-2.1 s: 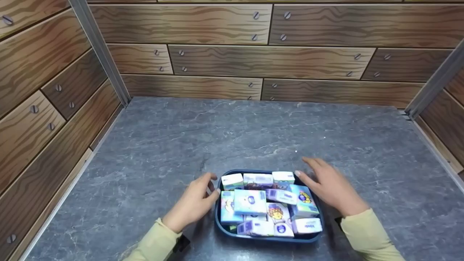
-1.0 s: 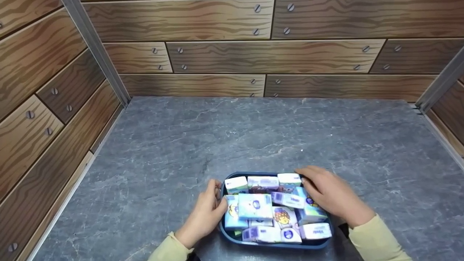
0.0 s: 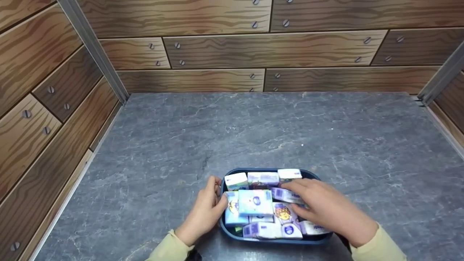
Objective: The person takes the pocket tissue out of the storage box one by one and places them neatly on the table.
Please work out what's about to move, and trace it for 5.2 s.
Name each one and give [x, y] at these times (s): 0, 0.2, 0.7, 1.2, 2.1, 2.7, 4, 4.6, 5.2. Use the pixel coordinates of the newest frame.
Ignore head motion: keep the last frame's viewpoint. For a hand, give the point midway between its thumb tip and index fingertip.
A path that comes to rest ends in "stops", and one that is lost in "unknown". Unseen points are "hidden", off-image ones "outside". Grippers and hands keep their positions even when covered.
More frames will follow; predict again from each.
purple tissue pack with purple-haired cartoon: [287, 195] [287, 195] [290, 184] [274, 128] [259, 137] [251, 125] [245, 119] stops
right hand: [289, 198] [289, 197] [296, 185] [279, 132] [267, 145] [257, 131] [253, 123] [255, 152] [260, 206]

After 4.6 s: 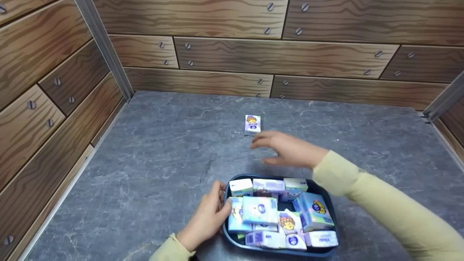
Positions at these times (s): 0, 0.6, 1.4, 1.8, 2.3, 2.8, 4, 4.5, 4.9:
blue tissue pack with white cartoon: [260, 210] [258, 211] [255, 212] [252, 214] [265, 195] [283, 152] [276, 139] [270, 126] [268, 124]
right hand: [262, 159] [265, 215] [262, 217] [258, 220] [264, 202] [282, 157] [283, 146] [277, 132] [275, 129]

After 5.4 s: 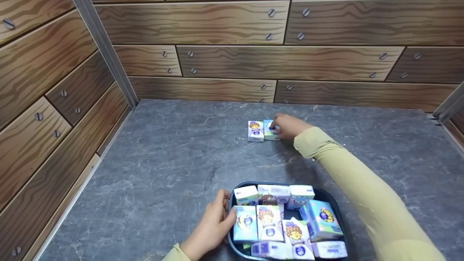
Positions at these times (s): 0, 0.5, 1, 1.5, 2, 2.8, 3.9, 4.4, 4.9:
purple tissue pack with yellow cartoon: [330, 250] [330, 250] [330, 250] [330, 250] [327, 254] [327, 250] [324, 150] [315, 174] [312, 168]
right hand: [281, 136] [281, 140] [303, 170] [320, 214] [326, 257] [331, 251] [328, 152] [322, 182] [317, 179]

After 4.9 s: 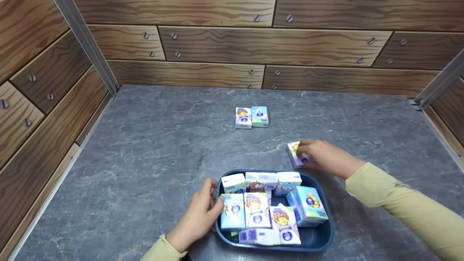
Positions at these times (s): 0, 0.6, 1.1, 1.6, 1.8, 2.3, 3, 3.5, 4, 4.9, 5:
purple tissue pack with yellow cartoon: [299, 154] [282, 124] [276, 116] stops
blue tissue pack with white cartoon: [289, 182] [289, 182] [289, 182] [289, 182] [289, 182] [289, 182] [286, 188] [284, 198] [287, 197] [311, 164] [315, 156]
right hand: [303, 165] [286, 131] [278, 124] [281, 125] [284, 128] [289, 152] [290, 195] [288, 201] [293, 199] [320, 166] [323, 160]

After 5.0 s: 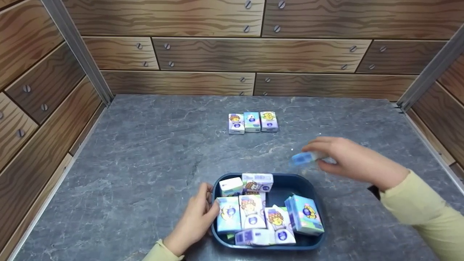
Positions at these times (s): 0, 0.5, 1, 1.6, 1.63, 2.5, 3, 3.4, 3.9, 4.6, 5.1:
blue tissue pack with white cartoon: [305, 157] [308, 146] [299, 143] [290, 131] [290, 130] [284, 122] stops
blue tissue pack with yellow cartoon: [308, 215] [308, 215] [308, 215] [308, 215] [308, 215] [308, 215] [308, 215] [308, 215] [310, 210] [308, 211] [315, 175]
right hand: [313, 161] [313, 149] [304, 151] [294, 138] [293, 137] [288, 131] [296, 140] [300, 172] [300, 219] [300, 220] [311, 182]

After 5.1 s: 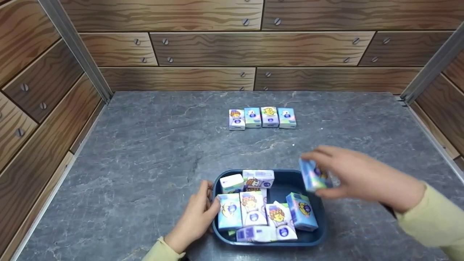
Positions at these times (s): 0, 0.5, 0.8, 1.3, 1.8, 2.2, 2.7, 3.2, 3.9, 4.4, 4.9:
blue tissue pack with yellow cartoon: [316, 174] [320, 154] [318, 155] [313, 138] [305, 121] [301, 118] stops
right hand: [313, 178] [318, 156] [318, 157] [313, 143] [306, 127] [301, 123] [299, 123] [299, 123] [303, 126] [284, 162] [304, 133]

